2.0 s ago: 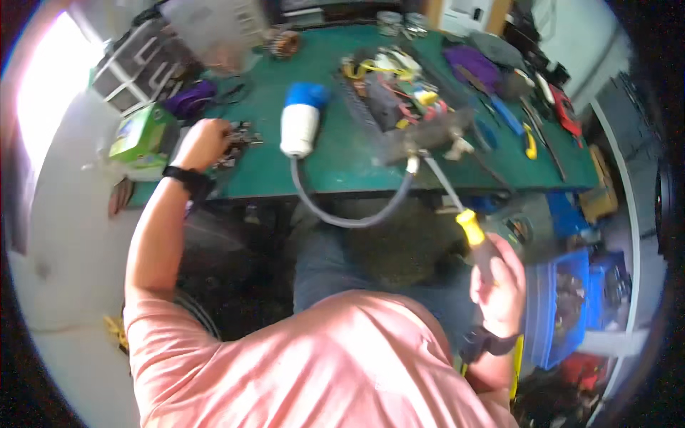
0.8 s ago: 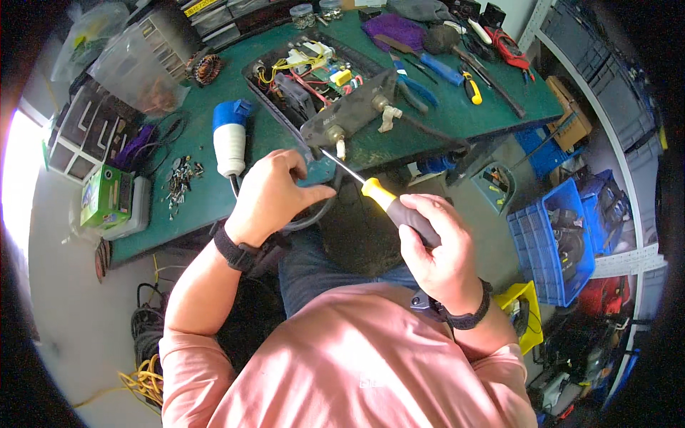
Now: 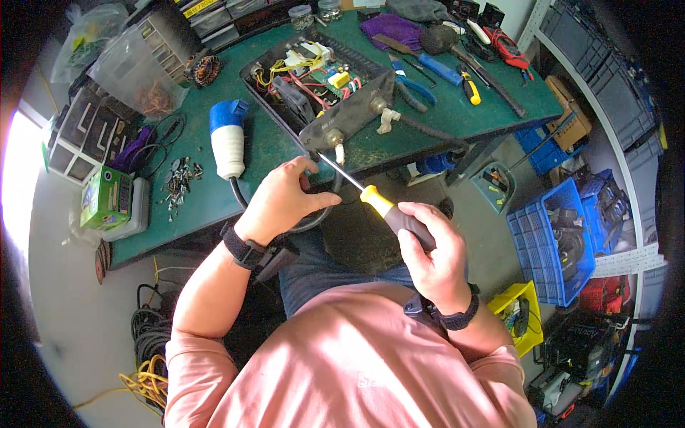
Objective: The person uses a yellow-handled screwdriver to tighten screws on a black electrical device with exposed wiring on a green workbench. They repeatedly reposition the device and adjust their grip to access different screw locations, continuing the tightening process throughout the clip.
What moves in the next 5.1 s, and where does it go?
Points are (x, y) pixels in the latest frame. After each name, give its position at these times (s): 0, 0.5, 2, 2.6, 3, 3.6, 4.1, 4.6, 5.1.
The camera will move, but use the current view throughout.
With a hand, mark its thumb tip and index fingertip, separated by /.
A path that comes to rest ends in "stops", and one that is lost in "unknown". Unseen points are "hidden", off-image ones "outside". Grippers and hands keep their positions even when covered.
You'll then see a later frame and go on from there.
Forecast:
left hand: (332, 203)/(312, 173) (334, 203)/(313, 173) (335, 203)/(322, 167) (335, 204)/(321, 166) (333, 205)/(321, 176) (363, 213)/(376, 188) (370, 225)/(387, 190) (369, 228)/(387, 189) (289, 145)/(295, 111)
right hand: (404, 233)/(406, 209) (393, 245)/(389, 220) (395, 242)/(394, 215) (392, 243)/(394, 215) (387, 246)/(387, 219) (388, 249)/(405, 210) (387, 247)/(404, 213) (385, 247)/(411, 205) (392, 236)/(421, 197)

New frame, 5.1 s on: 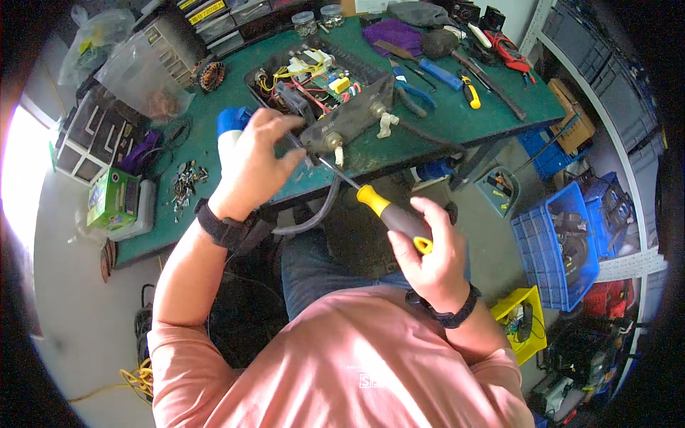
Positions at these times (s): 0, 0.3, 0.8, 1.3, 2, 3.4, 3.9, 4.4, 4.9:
left hand: (291, 150)/(295, 117) (301, 150)/(305, 133) (303, 139)/(305, 130) (303, 137)/(304, 128) (304, 136)/(306, 127) stops
right hand: (390, 238)/(418, 200) (393, 235)/(417, 196) (392, 235)/(412, 206) (393, 237)/(405, 205) (394, 234)/(415, 199) (384, 238)/(426, 191) (396, 236)/(420, 198) (397, 230)/(421, 197) (399, 223)/(433, 179)

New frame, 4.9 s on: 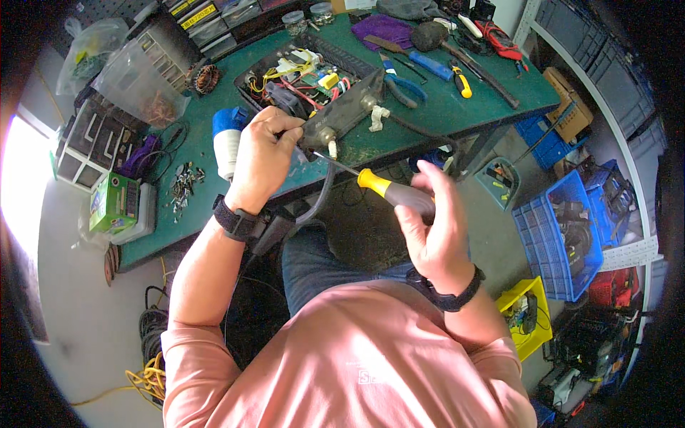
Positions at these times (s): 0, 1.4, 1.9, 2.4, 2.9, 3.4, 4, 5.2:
yellow-handled screwdriver: (374, 183) (370, 187) (369, 190) (371, 190) (368, 193) (360, 194) (362, 194) (368, 191)
right hand: (390, 212)/(423, 167) (391, 215)/(413, 183) (386, 222)/(411, 185) (388, 221)/(412, 188) (384, 228)/(405, 195) (384, 230)/(396, 199) (373, 238)/(395, 200) (397, 227)/(403, 208)

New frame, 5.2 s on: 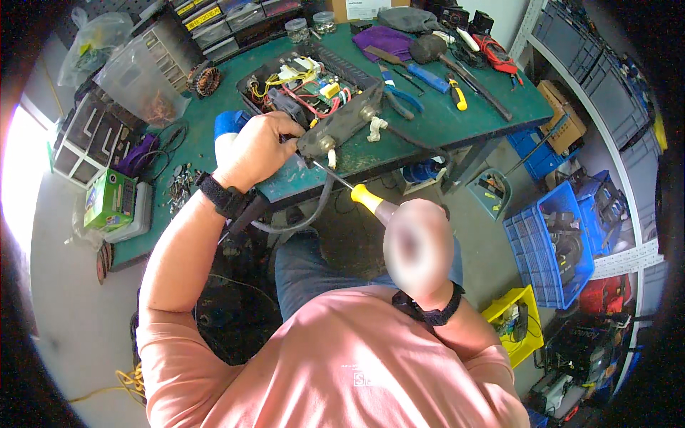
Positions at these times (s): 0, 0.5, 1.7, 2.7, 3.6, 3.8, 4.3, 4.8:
yellow-handled screwdriver: (366, 198) (366, 197) (351, 209) (359, 204) (357, 209) (353, 212) (359, 203) (356, 204)
right hand: (393, 233)/(399, 215) (393, 231)/(400, 212) (366, 251)/(370, 229) (377, 241)/(385, 221) (372, 251)/(378, 225) (368, 259)/(363, 245) (368, 250)/(379, 225) (369, 248)/(378, 224)

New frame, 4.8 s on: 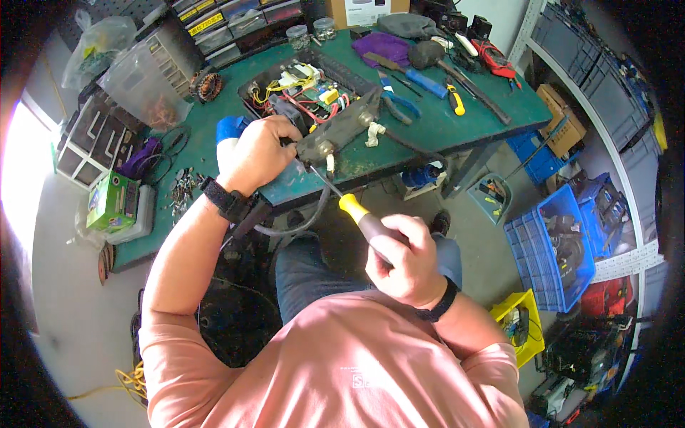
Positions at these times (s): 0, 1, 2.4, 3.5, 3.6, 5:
yellow-handled screwdriver: (353, 208) (391, 193) (221, 249) (468, 170) stops
black slotted side panel: hidden (271, 137) (271, 137) (279, 138) (278, 138) (205, 137)
left hand: (295, 148)/(296, 141) (273, 171)/(272, 152) (236, 242)/(274, 221) (274, 112)/(269, 132) (272, 111)/(267, 131) (205, 136)/(197, 143)
right hand: (366, 251)/(374, 227) (415, 222)/(431, 206) (340, 232)/(341, 208) (457, 214)/(456, 198) stops

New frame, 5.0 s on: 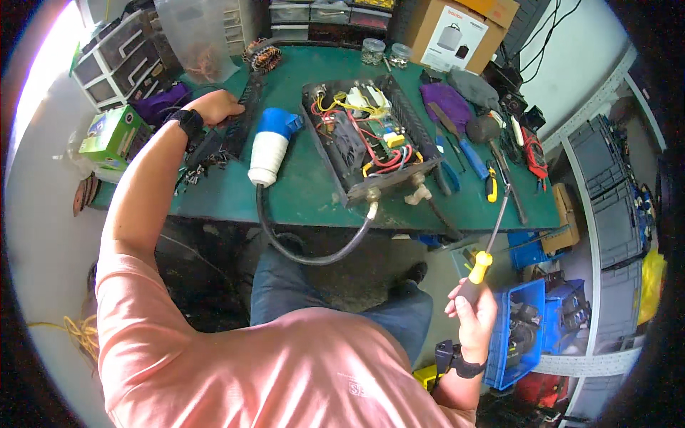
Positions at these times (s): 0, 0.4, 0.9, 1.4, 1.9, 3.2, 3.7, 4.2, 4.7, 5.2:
yellow-handled screwdriver: (482, 263) (460, 255) (447, 265) (436, 272) (421, 274) (428, 277) (424, 278) (429, 278) (435, 285) (443, 288)
black electrical device with exposed wiring: (369, 137) (369, 137) (370, 136) (370, 135) (370, 137) (374, 141) (378, 134) (375, 133) (370, 129) (384, 138)
black slotted side panel: (245, 113) (265, 136) stops
left hand: (242, 110)/(230, 113) (273, 119)/(268, 109) (341, 201)/(338, 181) (342, 198)/(336, 179) (342, 201)/(336, 180) (345, 192)/(326, 188) (319, 199)/(319, 189) (353, 233)/(348, 223) (347, 224)/(340, 216) (263, 173)/(255, 167)
right hand: (459, 297)/(462, 283) (441, 292)/(444, 280) (430, 303)/(436, 287) (424, 308)/(432, 291) (416, 310)/(427, 293) (423, 311)/(432, 296) (418, 312)/(427, 297) (421, 314)/(430, 297) (426, 320)/(431, 304) (433, 319)/(436, 309)

